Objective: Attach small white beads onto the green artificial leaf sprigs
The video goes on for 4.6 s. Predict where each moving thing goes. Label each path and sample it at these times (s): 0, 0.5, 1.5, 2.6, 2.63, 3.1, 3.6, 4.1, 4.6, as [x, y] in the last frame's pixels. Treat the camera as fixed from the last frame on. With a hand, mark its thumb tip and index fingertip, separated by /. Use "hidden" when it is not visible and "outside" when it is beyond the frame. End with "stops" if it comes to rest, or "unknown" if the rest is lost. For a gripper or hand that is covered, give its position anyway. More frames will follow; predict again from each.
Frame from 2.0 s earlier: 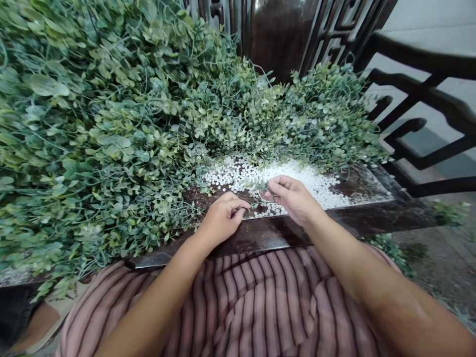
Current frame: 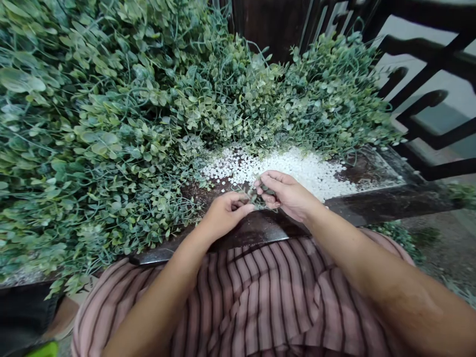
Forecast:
small green leaf sprig: [257, 195] [249, 205] [249, 196] stops
left hand: [251, 205]/[251, 202] [223, 191]/[228, 192] [244, 192]/[243, 189] [245, 197]/[247, 194] [245, 197]/[247, 194] [246, 195]/[244, 185] [246, 194]/[243, 189] stops
right hand: [255, 176]/[259, 185] [243, 189]/[247, 197] [243, 192]/[248, 198] [250, 195]/[252, 202] [250, 196]/[252, 202] [249, 196]/[253, 202] [246, 196]/[248, 201] [248, 194]/[249, 200] [249, 194]/[248, 198]

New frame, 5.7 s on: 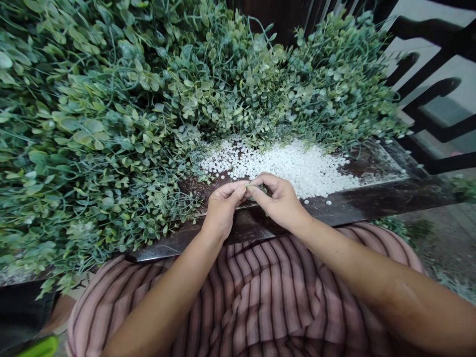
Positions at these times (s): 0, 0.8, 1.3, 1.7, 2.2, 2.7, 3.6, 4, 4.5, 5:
small green leaf sprig: [257, 191] [255, 195] [258, 194] [273, 194] [255, 192] [259, 198] [254, 198] [253, 201] [246, 203] [249, 204]
small white bead: hidden hidden [249, 179] [268, 185] hidden hidden hidden hidden hidden hidden
left hand: [249, 188]/[248, 185] [249, 189]/[248, 188] [249, 186]/[247, 182] [270, 197]/[262, 199] [255, 189]/[247, 185] [253, 204]/[264, 196] [229, 177]/[232, 176] [243, 184]/[238, 187] [238, 191]/[235, 188] [242, 194]/[237, 190]
right hand: [249, 189]/[249, 194] [248, 189]/[249, 194] [251, 182]/[255, 187] [268, 170]/[268, 193] [259, 181]/[276, 178] [258, 183]/[261, 184] [247, 192]/[252, 198] [246, 189]/[253, 193] [243, 190]/[250, 195] [248, 187]/[258, 189]

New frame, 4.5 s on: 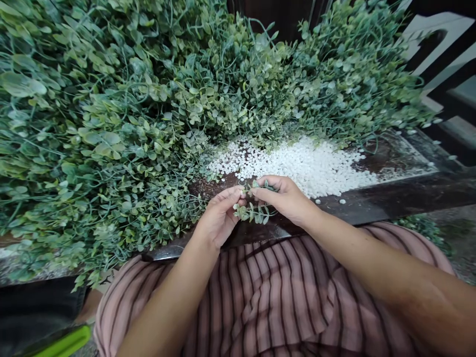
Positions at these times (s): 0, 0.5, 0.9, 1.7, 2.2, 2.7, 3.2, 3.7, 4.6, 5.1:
left hand: [245, 193]/[242, 190] [248, 196]/[244, 192] [249, 194]/[246, 190] [249, 194]/[247, 190] [249, 192]/[247, 189] [250, 189]/[251, 188] [253, 193]/[249, 190] [250, 190]/[248, 183] [250, 194]/[253, 188] [250, 190]/[248, 188]
right hand: [249, 191]/[257, 196] [254, 188]/[265, 190] [256, 189]/[265, 191] [257, 188]/[266, 189] [255, 190]/[265, 192] [253, 191]/[261, 194] [250, 197]/[253, 203] [256, 192]/[254, 198] stops

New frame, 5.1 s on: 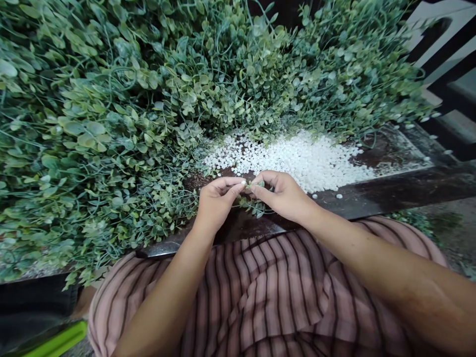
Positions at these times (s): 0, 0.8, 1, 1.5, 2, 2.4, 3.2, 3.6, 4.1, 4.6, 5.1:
small green leaf sprig: [254, 198] [256, 198] [256, 199] [256, 199] [257, 199] [257, 199] [257, 195] [266, 191] [254, 200] [259, 196] [262, 198]
left hand: [247, 185]/[244, 182] [248, 186]/[248, 185] [250, 187]/[248, 187] [253, 185]/[248, 187] [253, 185]/[248, 185] [252, 186]/[249, 185] [248, 180]/[246, 175] [263, 189]/[256, 183] [252, 185]/[245, 181] [232, 180]/[233, 174] [239, 174]/[242, 174]
right hand: [251, 188]/[251, 194] [255, 191]/[259, 195] [255, 191]/[260, 195] [255, 189]/[259, 195] [256, 188]/[260, 193] [256, 189]/[263, 193] [258, 178]/[263, 181] [259, 174]/[265, 181] [247, 193]/[247, 185] [253, 186]/[253, 186] [256, 188]/[255, 188]

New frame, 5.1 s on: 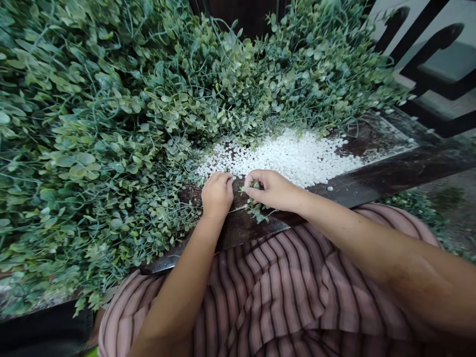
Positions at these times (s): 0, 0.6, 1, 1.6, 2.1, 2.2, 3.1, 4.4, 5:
small green leaf sprig: [254, 201] [253, 200] [245, 209] [246, 208] stops
small white bead: hidden [235, 188] [230, 197] [233, 195] [234, 194] [233, 194] [233, 192] hidden hidden
left hand: [231, 180]/[234, 179] [237, 189]/[232, 187] [234, 200]/[230, 194] [239, 197]/[235, 192] [238, 197]/[235, 191] [238, 196]/[235, 191] [238, 195]/[235, 192] [234, 193]/[231, 195] [238, 196]/[236, 189]
right hand: [246, 192]/[246, 193] [247, 193]/[245, 196] [237, 197]/[241, 201] [241, 196]/[247, 198] [242, 195]/[248, 198] [242, 194]/[248, 197] [239, 195]/[245, 199] [241, 196]/[247, 196] [242, 194]/[249, 196]

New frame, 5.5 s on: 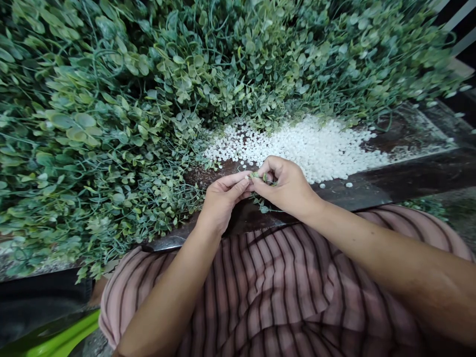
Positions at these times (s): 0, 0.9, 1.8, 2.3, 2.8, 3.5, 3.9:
small green leaf sprig: [260, 192] [261, 193] [260, 195] [280, 180] hidden hidden hidden
small green leaf sprig: hidden hidden hidden hidden hidden [330, 79] [284, 136]
left hand: [253, 181]/[251, 175] [253, 181]/[250, 176] [253, 183]/[249, 179] [255, 179]/[253, 172] [242, 177]/[241, 173] [240, 178]/[241, 175] [261, 180]/[258, 171]
right hand: [255, 180]/[264, 183] [256, 181]/[265, 183] [252, 184]/[261, 186] [275, 160]/[285, 161] unknown

